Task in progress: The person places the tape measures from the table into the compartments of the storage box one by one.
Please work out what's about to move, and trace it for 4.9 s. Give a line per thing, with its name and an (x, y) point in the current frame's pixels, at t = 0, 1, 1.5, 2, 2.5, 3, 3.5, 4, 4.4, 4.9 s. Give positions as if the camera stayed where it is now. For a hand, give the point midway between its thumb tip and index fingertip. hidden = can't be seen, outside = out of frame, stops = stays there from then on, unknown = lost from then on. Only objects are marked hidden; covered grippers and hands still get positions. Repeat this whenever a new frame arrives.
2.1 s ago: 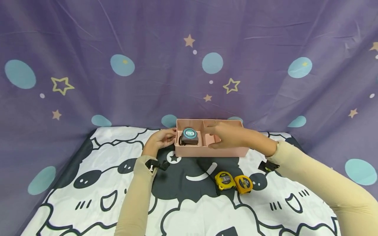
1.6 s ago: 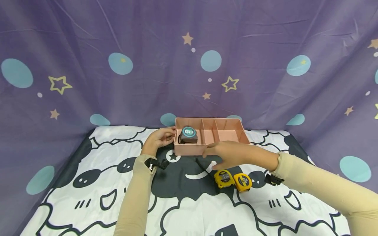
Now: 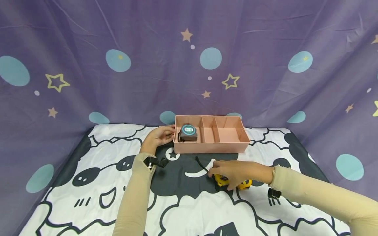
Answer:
yellow tape measure with black strap: (223, 179) (221, 179) (221, 178) (220, 178) (219, 172) (220, 165) (221, 158) (222, 150) (222, 144) (223, 137)
right hand: (214, 185) (215, 182) (215, 182) (214, 181) (213, 175) (214, 169) (213, 162) (214, 155) (215, 149) (215, 143)

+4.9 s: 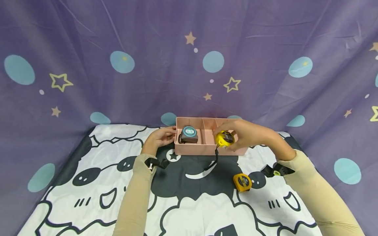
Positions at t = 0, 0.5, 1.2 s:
yellow tape measure with black strap: (224, 139) (228, 128) (229, 114)
right hand: (216, 145) (219, 132) (220, 117)

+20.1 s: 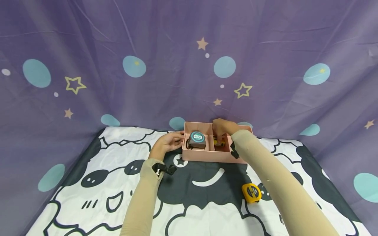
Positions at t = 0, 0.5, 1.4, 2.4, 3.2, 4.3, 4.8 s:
right hand: (213, 139) (212, 140) (213, 139) (215, 135) (221, 145) (234, 184) (238, 194)

